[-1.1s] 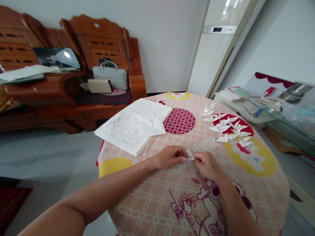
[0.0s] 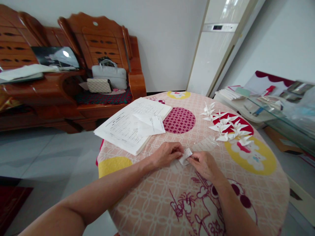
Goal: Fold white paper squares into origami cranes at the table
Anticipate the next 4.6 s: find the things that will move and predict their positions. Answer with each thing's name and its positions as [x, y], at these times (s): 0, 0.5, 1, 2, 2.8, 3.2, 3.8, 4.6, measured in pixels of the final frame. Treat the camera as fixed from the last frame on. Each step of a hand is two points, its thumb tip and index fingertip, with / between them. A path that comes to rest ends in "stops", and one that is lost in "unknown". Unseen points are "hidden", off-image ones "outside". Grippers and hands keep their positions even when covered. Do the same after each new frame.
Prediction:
left hand: [181, 155]/[183, 157] [181, 152]/[183, 153] [184, 151]/[183, 147] [181, 144]/[184, 147] [184, 153]/[186, 148] [181, 152]/[186, 147] [177, 151]/[185, 146] [179, 149]/[175, 152]
right hand: [187, 157]/[188, 163] [185, 157]/[183, 155] [187, 159]/[185, 162] [184, 161]/[184, 166] [186, 162]/[182, 163] [184, 161]/[183, 164] [184, 161]/[183, 163] [186, 150]/[185, 152]

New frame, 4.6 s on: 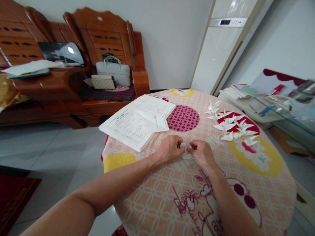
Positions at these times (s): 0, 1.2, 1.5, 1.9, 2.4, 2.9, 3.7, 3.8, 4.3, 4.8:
folded white printed paper: [186, 149] [187, 152] [186, 152] [189, 156] [190, 157] [192, 157] [184, 154] [184, 154] [183, 153] [180, 152]
left hand: [183, 147]/[179, 150] [180, 148]/[185, 144] [179, 148]/[186, 148] [188, 151]/[192, 150] [188, 157]/[191, 155] [188, 156]/[189, 157] [180, 147]/[184, 146] [180, 148]/[185, 146] [177, 149]/[183, 148] [175, 142]/[178, 143]
right hand: [190, 148]/[188, 150] [195, 153]/[192, 154] [195, 155]/[194, 157] [195, 158]/[192, 157] [196, 159]/[194, 159] [201, 159]/[198, 161] [188, 154]/[187, 154] stops

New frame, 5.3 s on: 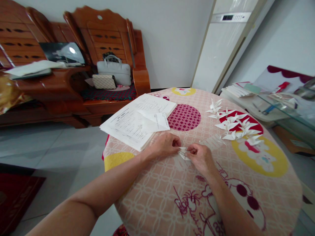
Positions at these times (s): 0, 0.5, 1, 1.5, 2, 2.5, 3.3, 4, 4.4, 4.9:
left hand: [178, 148]/[179, 148] [175, 147]/[176, 148] [170, 145]/[174, 147] [180, 144]/[179, 148] [174, 145]/[177, 145] [182, 149]/[187, 149] [180, 149]/[186, 149] [174, 149]/[179, 150] [175, 150]/[177, 150] [176, 147]/[175, 149]

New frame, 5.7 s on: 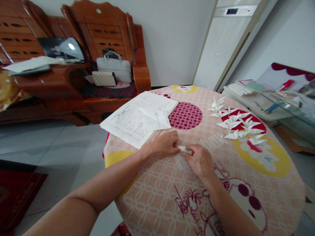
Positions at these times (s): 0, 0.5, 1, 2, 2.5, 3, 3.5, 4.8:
folded white printed paper: [184, 149] [183, 150] [184, 151] [183, 149] [190, 151] [194, 145] [190, 146] [187, 150]
left hand: [178, 147]/[174, 146] [178, 148]/[179, 146] [174, 147]/[180, 147] [175, 141]/[177, 141] [184, 151]/[183, 147] [195, 142]/[193, 135] [195, 145]/[194, 139] [183, 149]/[190, 140]
right hand: [183, 152]/[185, 151] [186, 154]/[185, 152] [187, 155]/[185, 154] [188, 156]/[187, 156] [193, 149]/[193, 146] [196, 145]/[195, 151] [192, 145]/[191, 153] [196, 150]/[199, 156]

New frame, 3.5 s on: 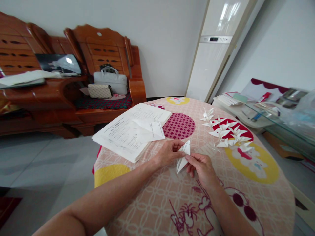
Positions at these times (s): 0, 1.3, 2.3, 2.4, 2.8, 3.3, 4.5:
left hand: [188, 155]/[187, 149] [178, 159]/[185, 150] [176, 163]/[178, 165] [176, 163]/[178, 165] [176, 161]/[177, 164] [179, 166]/[178, 166] [175, 160]/[176, 163]
right hand: [186, 156]/[185, 164] [190, 160]/[194, 167] [184, 165]/[182, 168] [184, 165]/[182, 168] stops

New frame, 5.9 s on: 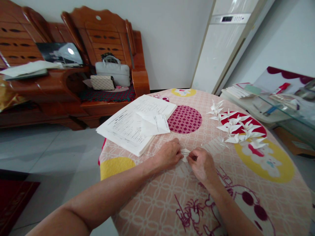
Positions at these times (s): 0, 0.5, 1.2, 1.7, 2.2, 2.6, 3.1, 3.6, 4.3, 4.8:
folded white printed paper: [185, 154] [185, 154] [186, 155] [188, 153] [192, 152] [193, 163] [189, 158] stops
left hand: [181, 154]/[178, 157] [181, 155]/[179, 156] [182, 153]/[184, 149] [187, 152]/[179, 153] [193, 152]/[189, 157] [191, 154]/[187, 156] [184, 154]/[181, 158] [184, 157]/[188, 160] [186, 162]/[186, 164] [184, 160]/[184, 163]
right hand: [191, 157]/[190, 161] [190, 157]/[190, 161] [192, 158]/[191, 161] [196, 153]/[197, 157] [195, 149]/[193, 152] [192, 156]/[194, 161] [193, 155]/[192, 154] [194, 156]/[188, 159] [193, 164]/[188, 165] [193, 163]/[189, 167]

